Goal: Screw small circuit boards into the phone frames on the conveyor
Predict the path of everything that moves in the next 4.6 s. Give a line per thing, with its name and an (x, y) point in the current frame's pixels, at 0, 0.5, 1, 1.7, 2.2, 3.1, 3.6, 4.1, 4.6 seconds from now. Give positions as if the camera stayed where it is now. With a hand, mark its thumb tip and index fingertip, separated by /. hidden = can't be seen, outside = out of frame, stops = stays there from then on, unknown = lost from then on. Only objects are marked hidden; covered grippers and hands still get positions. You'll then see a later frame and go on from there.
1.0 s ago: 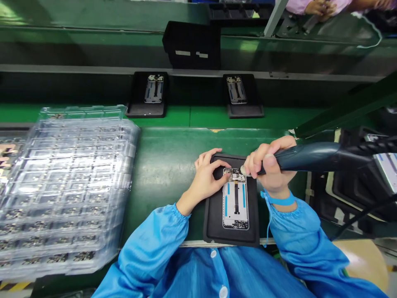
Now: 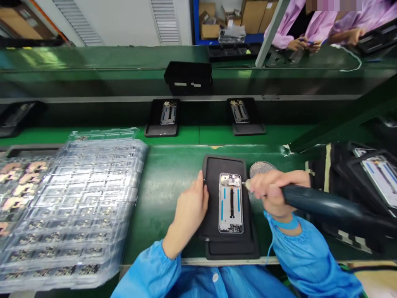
dark teal electric screwdriver: (310, 201) (324, 171) (320, 165) (296, 171) (254, 172) (249, 176) (330, 169) (328, 170) (319, 171)
black tray with phone frame: (226, 199) (219, 112) (228, 116) stops
black tray with phone frame: (232, 230) (232, 230) (233, 210) (234, 213) (233, 216) (235, 218) (231, 193) (231, 191) (233, 187)
left hand: (202, 185)/(202, 169) (210, 113)/(207, 108) (205, 184)/(210, 176) (215, 188)/(220, 174) (219, 189)/(225, 175) (219, 188)/(224, 174) (211, 169)/(218, 157) (220, 192)/(222, 175) (222, 188)/(224, 173)
right hand: (263, 185)/(275, 184) (298, 158)/(303, 164) (295, 153)/(300, 159) (266, 165)/(271, 167) (228, 172)/(238, 171) (218, 177)/(230, 175) (300, 159)/(308, 164) (299, 161)/(305, 165) (290, 164)/(300, 167)

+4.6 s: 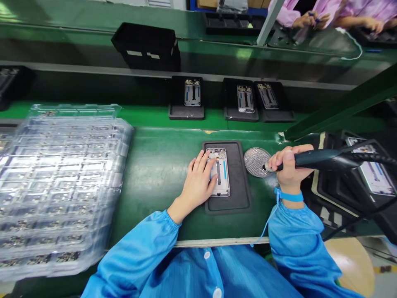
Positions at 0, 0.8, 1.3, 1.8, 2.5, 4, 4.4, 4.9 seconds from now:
dark teal electric screwdriver: (311, 160) hidden hidden (296, 173) (308, 168) (262, 200) (278, 195) (323, 171)
black tray with phone frame: (225, 175) (224, 181) (224, 181) (224, 181) (224, 181) (223, 178) (219, 180) (175, 109)
small black circuit board: hidden hidden outside (83, 191) (221, 195) (222, 195) (222, 195) hidden
left hand: (213, 176)/(216, 161) (159, 186)/(157, 184) outside (99, 186)/(96, 189) (217, 194)/(219, 195) (226, 208)/(225, 176) (229, 218)/(216, 184) (195, 131)/(190, 119)

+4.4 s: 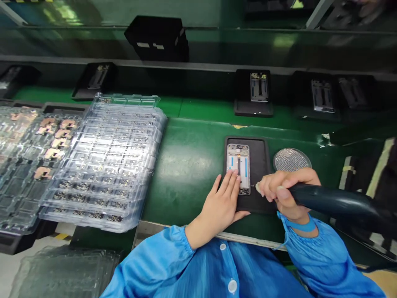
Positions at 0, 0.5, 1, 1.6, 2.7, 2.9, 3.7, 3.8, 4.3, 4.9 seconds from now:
dark teal electric screwdriver: (323, 199) (391, 183) (387, 169) (387, 166) (339, 139) (342, 138) (337, 139) (339, 138) (359, 150) (339, 157)
black tray with phone frame: (246, 175) (208, 98) (228, 81) stops
black tray with phone frame: (254, 92) (254, 92) (262, 96) (237, 178) (242, 187) (242, 187) (250, 188) (250, 188) (254, 188) (256, 200)
left hand: (249, 214)/(239, 178) (223, 122)/(219, 110) (265, 123)/(259, 108) (221, 214)/(227, 214) (244, 166)/(245, 157) (243, 164)/(244, 155) (239, 161)/(241, 156) (239, 161)/(240, 156) (238, 159)/(241, 153) (251, 174)/(248, 175)
right hand: (276, 189)/(287, 187) (353, 159)/(359, 167) (355, 148)/(353, 157) (354, 147)/(354, 156) (306, 127)/(311, 136) (306, 127)/(310, 136) (301, 128)/(304, 135) (302, 128)/(304, 135) (311, 134)/(313, 141) (315, 148)/(326, 149)

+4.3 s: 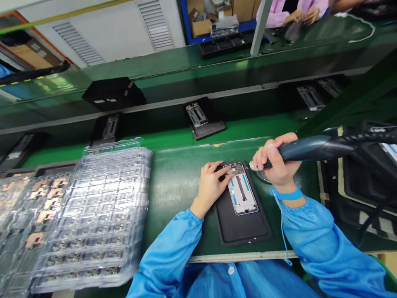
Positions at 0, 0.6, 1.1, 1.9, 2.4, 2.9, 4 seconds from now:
dark teal electric screwdriver: (304, 150) (294, 158) (300, 155) (309, 149) (311, 147) (278, 146) (254, 149)
black tray with phone frame: (240, 202) (237, 215) (237, 215) (237, 215) (240, 207) (236, 200) (234, 201)
left hand: (229, 173)/(230, 167) (243, 185)/(241, 187) (250, 182)/(250, 184) (238, 183)/(237, 182) (230, 173)/(233, 168) (229, 174)/(228, 164) (234, 174)/(231, 163)
right hand: (265, 146)/(273, 148) (271, 156)/(286, 152) unknown

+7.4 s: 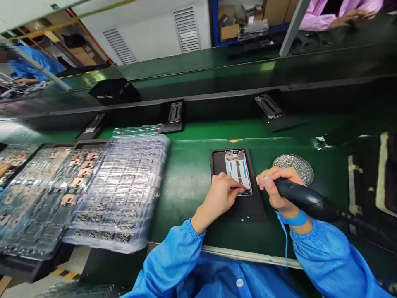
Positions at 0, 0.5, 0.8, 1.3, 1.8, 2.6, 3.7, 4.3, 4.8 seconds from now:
dark teal electric screwdriver: (301, 197) (314, 190) (319, 183) (344, 183) (365, 147) (374, 152) (300, 180) (376, 167) (373, 148)
black tray with phone frame: (236, 183) (236, 183) (236, 183) (236, 183) (245, 176) (245, 174) (245, 175) (247, 105) (247, 105)
black tray with phone frame: (172, 116) (172, 116) (172, 116) (172, 116) (172, 116) (172, 116) (172, 116) (196, 112) (204, 126)
small black circuit board: (245, 191) (245, 189) (246, 189) (245, 192) (256, 183) (256, 182) (249, 182) hidden hidden
left hand: (241, 191)/(246, 193) (244, 197)/(248, 197) (245, 197)/(249, 197) (241, 194)/(238, 174) (250, 187)/(248, 167) (248, 186)/(249, 165) (253, 230)/(245, 181) (229, 131)/(222, 123) (203, 144)/(204, 144)
right hand: (260, 180)/(269, 182) (280, 177)/(287, 181) (288, 171)/(296, 177) (312, 165)/(323, 171) (324, 138)/(334, 146) (327, 146)/(334, 150) (253, 178)/(262, 178) (327, 148)/(343, 154) (330, 137)/(342, 145)

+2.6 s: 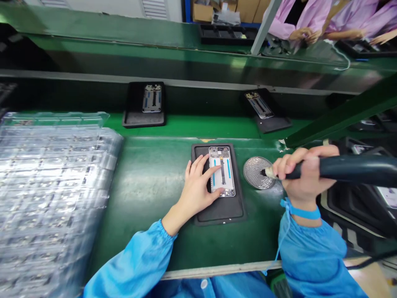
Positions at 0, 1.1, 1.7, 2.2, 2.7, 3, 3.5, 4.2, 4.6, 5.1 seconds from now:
dark teal electric screwdriver: (338, 168) (274, 194) (333, 179) (327, 158) (322, 156) (322, 157) (325, 162) (263, 158) (269, 164) (272, 165)
black tray with phone frame: (218, 182) (217, 184) (224, 105) stops
black tray with phone frame: (146, 104) (146, 104) (160, 108) (167, 126) (201, 208) (209, 203) (217, 210) (223, 213) stops
left hand: (219, 189)/(220, 167) (223, 235)/(216, 186) (201, 131)/(192, 120) (169, 144)/(171, 144) (199, 217)/(206, 210) (204, 180)/(209, 167) (212, 177)/(216, 172) (216, 178)/(218, 173) (221, 183)/(222, 180) (221, 183)/(221, 183)
right hand: (301, 159)/(301, 161) (227, 192)/(236, 189) (298, 159)/(305, 163) (297, 147)/(302, 152) (294, 146)/(299, 151) (292, 146)/(297, 152) (284, 151)/(286, 155) (229, 158)/(240, 158) (234, 163)/(243, 163) (238, 164)/(245, 166)

